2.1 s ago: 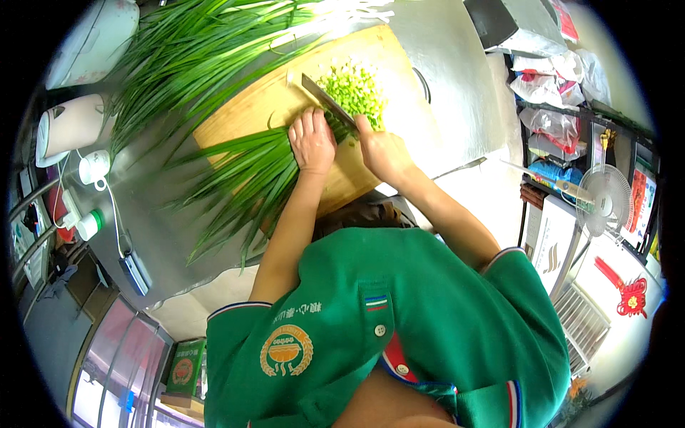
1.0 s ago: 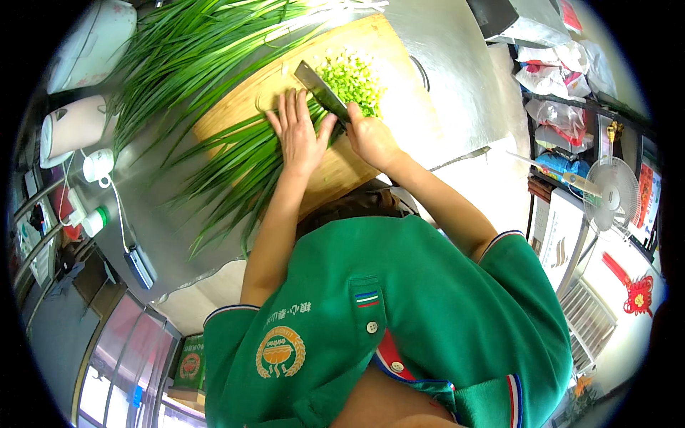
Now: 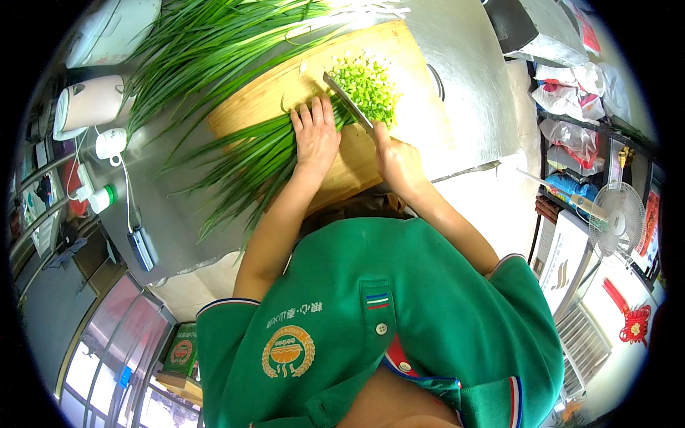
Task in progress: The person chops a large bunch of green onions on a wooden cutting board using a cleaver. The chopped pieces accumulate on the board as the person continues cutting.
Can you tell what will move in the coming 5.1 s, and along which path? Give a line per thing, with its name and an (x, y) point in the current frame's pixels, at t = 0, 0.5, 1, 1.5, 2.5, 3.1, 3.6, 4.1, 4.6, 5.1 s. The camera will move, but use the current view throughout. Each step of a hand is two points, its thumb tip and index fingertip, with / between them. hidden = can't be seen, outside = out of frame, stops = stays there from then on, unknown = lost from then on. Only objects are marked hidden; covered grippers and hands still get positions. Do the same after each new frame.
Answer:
metal cleaver: (351, 105) (346, 105) (351, 102) (351, 113) (341, 102) (336, 99) (338, 108) stops
left hand: (337, 131)/(323, 95) (338, 118)/(325, 98) (339, 119)/(328, 101) (337, 121)/(328, 100) (334, 117)/(331, 104) (334, 119)/(330, 105) (332, 120)/(328, 107) (332, 119)/(328, 107) (328, 120)/(323, 109) (327, 119)/(321, 110)
right hand: (381, 146)/(378, 126) (382, 148)/(373, 126) (384, 144)/(376, 123) (391, 152)/(379, 131) (376, 136)/(367, 121) (373, 136)/(363, 118) (378, 144)/(369, 126) (382, 146)/(373, 129) stops

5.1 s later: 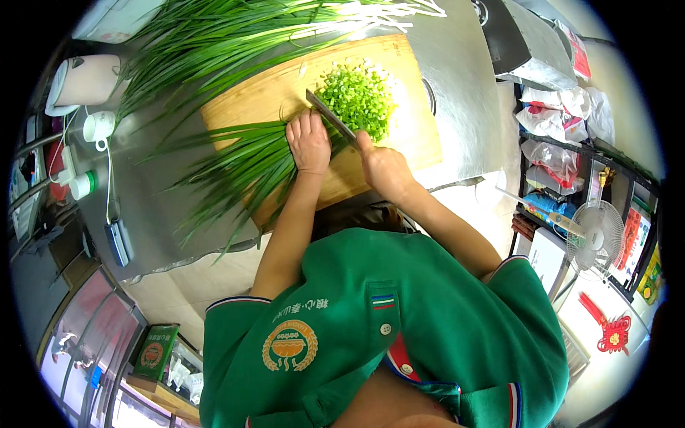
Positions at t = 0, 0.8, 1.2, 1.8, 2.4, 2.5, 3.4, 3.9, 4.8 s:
metal cleaver: (333, 117) (315, 113) (316, 102) (330, 93) (335, 107) (336, 109) (338, 110) (334, 107) (334, 106)
left hand: (321, 123)/(316, 113) (316, 122)/(313, 115) (329, 155)/(299, 100) (317, 130)/(311, 106) (317, 136)/(309, 104) (328, 143)/(312, 108) (319, 124)/(314, 111) (321, 123)/(317, 119) (317, 118)/(313, 109)
right hand: (368, 156)/(364, 141) (346, 147)/(342, 130) (345, 143)/(343, 125) (357, 127)/(358, 114) (368, 147)/(361, 127) (369, 149)/(363, 132) (368, 148)/(365, 134) (355, 144)/(357, 131) (355, 147)/(358, 131)

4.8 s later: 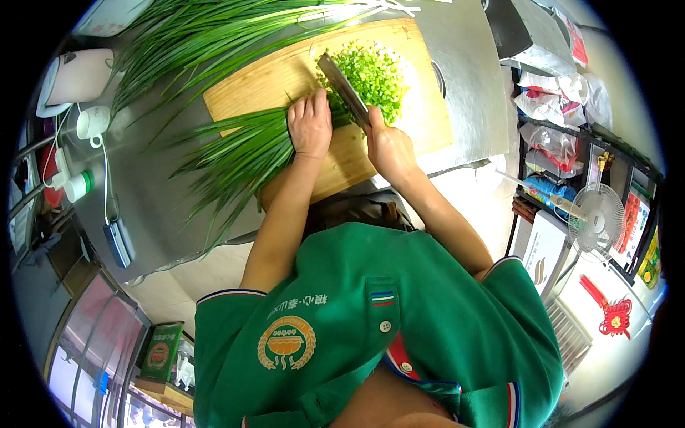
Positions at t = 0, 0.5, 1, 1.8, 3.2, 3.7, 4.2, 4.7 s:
metal cleaver: (345, 89) (335, 93) (340, 102) (326, 93) (321, 92) (322, 94) (347, 82) (342, 94)
left hand: (326, 102)/(322, 93) (328, 107)/(325, 98) (323, 106)/(323, 95) (321, 108)/(321, 99) (318, 119)/(307, 98) (317, 144)/(300, 96) (324, 119)/(309, 91) (322, 105)/(309, 86)
right hand: (368, 130)/(370, 114) (361, 133)/(358, 118) (369, 141)/(367, 124) (352, 136)/(350, 121) (350, 135)/(347, 113) (354, 132)/(351, 113) (378, 130)/(376, 109) (374, 135)/(368, 120)

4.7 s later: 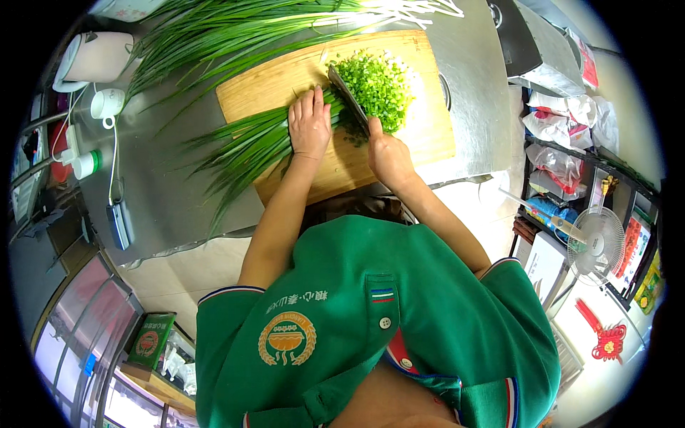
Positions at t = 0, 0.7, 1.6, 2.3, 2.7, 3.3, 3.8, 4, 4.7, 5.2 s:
metal cleaver: (350, 98) (344, 94) (341, 94) (334, 97) (337, 94) (333, 102) (329, 106) (317, 94) (332, 92) (344, 103)
left hand: (330, 107)/(319, 88) (332, 107)/(323, 89) (327, 106)/(324, 94) (324, 109)/(325, 98) (324, 107)/(323, 95) (320, 108)/(318, 99) (318, 108)/(317, 101) (317, 106)/(315, 100) (314, 105)/(306, 91) (326, 145)/(316, 103)
right hand: (378, 140)/(373, 126) (370, 135)/(366, 122) (373, 140)/(369, 126) (368, 141)/(363, 123) (369, 137)/(365, 119) (363, 147)/(360, 128) (355, 146)/(354, 127) (340, 137)/(341, 118) (353, 130)/(355, 115) (367, 147)/(368, 129)

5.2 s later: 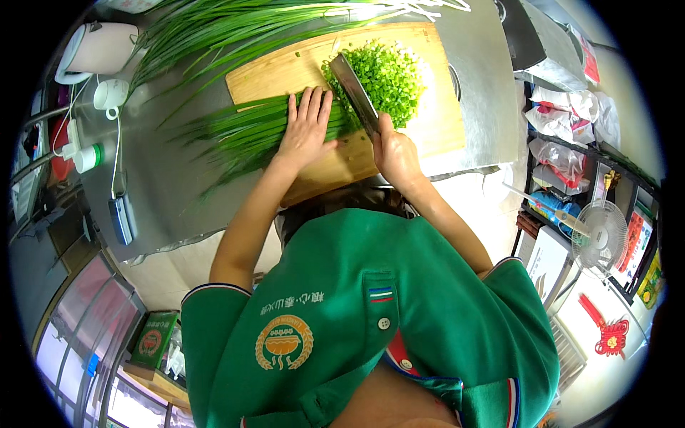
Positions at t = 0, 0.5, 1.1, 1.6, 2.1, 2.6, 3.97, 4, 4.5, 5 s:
metal cleaver: (355, 92) (347, 96) (347, 86) (337, 86) (329, 88) (321, 85) (322, 90) (331, 85) (334, 100) (328, 100)
bunch of green onions: (268, 128) (272, 137) (270, 136) (268, 142) (266, 142) (267, 141) (259, 142) (266, 139) stops
left hand: (337, 134)/(327, 92) (334, 116)/(326, 91) (328, 105)/(324, 96) (328, 109)/(328, 98) (327, 113)/(328, 100) (325, 113)/(324, 101) (322, 114)/(314, 96) (325, 112)/(318, 95) stops
right hand: (379, 136)/(380, 118) (373, 136)/(372, 119) (369, 123)/(373, 109) (365, 127)/(363, 110) (357, 123)/(357, 108) (352, 129)/(349, 110) (352, 122)/(354, 107) (355, 120)/(357, 106) (364, 140)/(362, 123) (359, 137)/(358, 121)

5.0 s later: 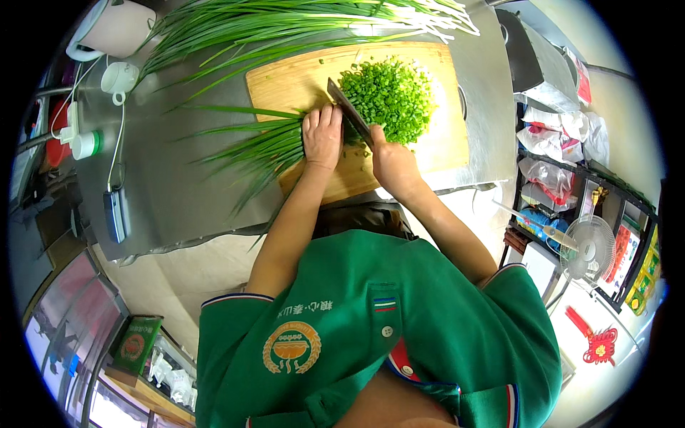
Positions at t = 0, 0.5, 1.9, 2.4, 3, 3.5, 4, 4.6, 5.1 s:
left hand: (338, 119)/(337, 108) (336, 119)/(336, 108) (342, 143)/(318, 92) (321, 138)/(327, 109) (334, 120)/(327, 100) (332, 118)/(331, 106) (331, 119)/(333, 107) (330, 120)/(331, 108) (328, 119)/(326, 109)
right hand: (377, 148)/(377, 132) (378, 151)/(377, 136) (360, 140)/(363, 126) (368, 138)/(372, 125) (375, 150)/(374, 135) (369, 137)/(367, 119) (379, 146)/(373, 128) (374, 144)/(372, 127) (370, 147)/(369, 132)

